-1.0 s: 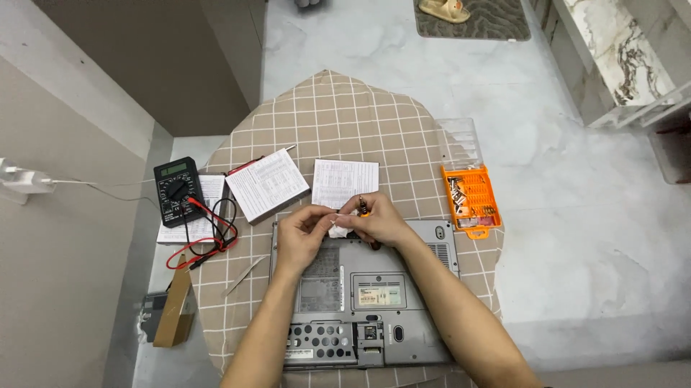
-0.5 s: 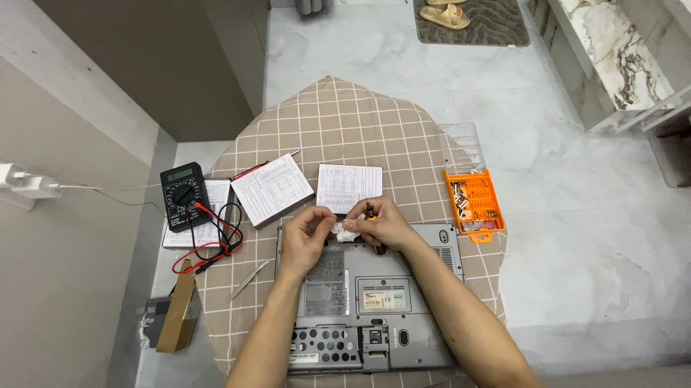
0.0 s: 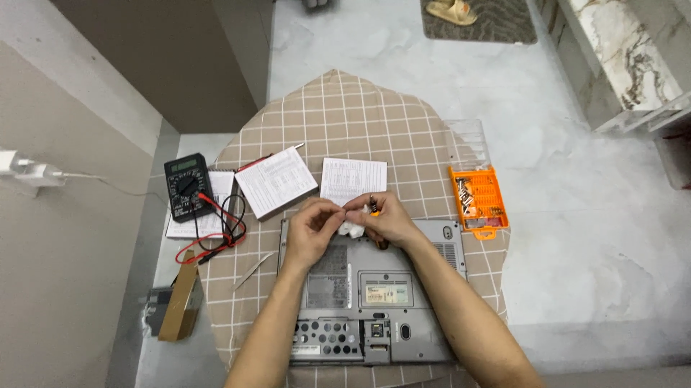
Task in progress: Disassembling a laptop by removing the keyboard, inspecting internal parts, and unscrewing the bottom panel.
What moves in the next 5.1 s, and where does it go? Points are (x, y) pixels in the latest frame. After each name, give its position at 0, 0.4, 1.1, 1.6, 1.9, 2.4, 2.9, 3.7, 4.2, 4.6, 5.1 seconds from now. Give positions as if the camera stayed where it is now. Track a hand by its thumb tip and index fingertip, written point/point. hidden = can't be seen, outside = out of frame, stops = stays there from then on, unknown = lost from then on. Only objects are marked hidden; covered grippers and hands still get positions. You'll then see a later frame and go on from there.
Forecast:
orange screwdriver bit case with clear lid: (479, 199) (479, 199) (479, 199) (479, 199) (479, 199) (479, 199) (479, 199) (479, 199) (475, 193) (446, 217) (436, 251)
gray laptop: (374, 291) (374, 291) (374, 291) (374, 291) (374, 291) (371, 291) (371, 289) (360, 287) stops
orange and black screwdriver: (376, 221) (366, 221) (392, 249) (432, 256) (449, 259) (472, 262) (476, 269) hidden hidden hidden hidden
tiny screw: (345, 211) (339, 217) (353, 235) (365, 223) (352, 233) (341, 231) hidden hidden hidden hidden hidden
left hand: (342, 212)/(341, 210) (328, 215)/(337, 213) (351, 239)/(335, 228) (363, 227)/(359, 217) (350, 239)/(351, 229) (336, 229)/(336, 227) (314, 221)/(315, 221) (322, 235)/(320, 229) (324, 236)/(322, 229) (325, 234)/(323, 227) (336, 233)/(334, 228)
right hand: (347, 217)/(348, 209) (337, 222)/(334, 216) (355, 237)/(353, 230) (384, 224)/(380, 221) (453, 251)/(468, 256) (453, 246)/(462, 270) (455, 257)/(462, 270) (459, 247)/(471, 261) (458, 218)/(501, 198) (438, 250)/(476, 211) (412, 283)/(472, 241)

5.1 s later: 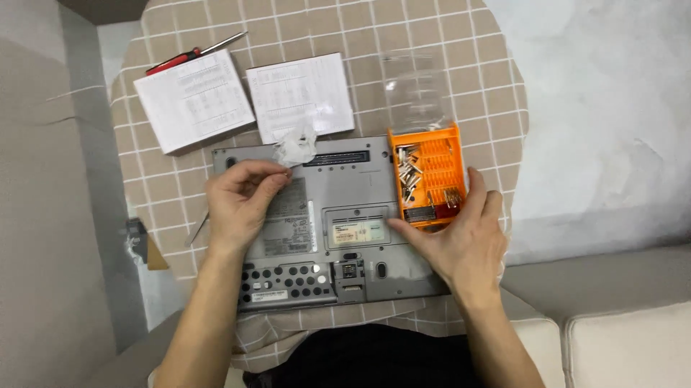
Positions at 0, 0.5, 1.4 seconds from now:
orange screwdriver bit case with clear lid: (429, 176) (431, 173) (374, 180)
left hand: (288, 172)/(284, 165) (290, 187)/(293, 177) (180, 208)/(155, 197)
right hand: (393, 228)/(476, 168) (408, 235)/(479, 173) (310, 261)/(332, 245)

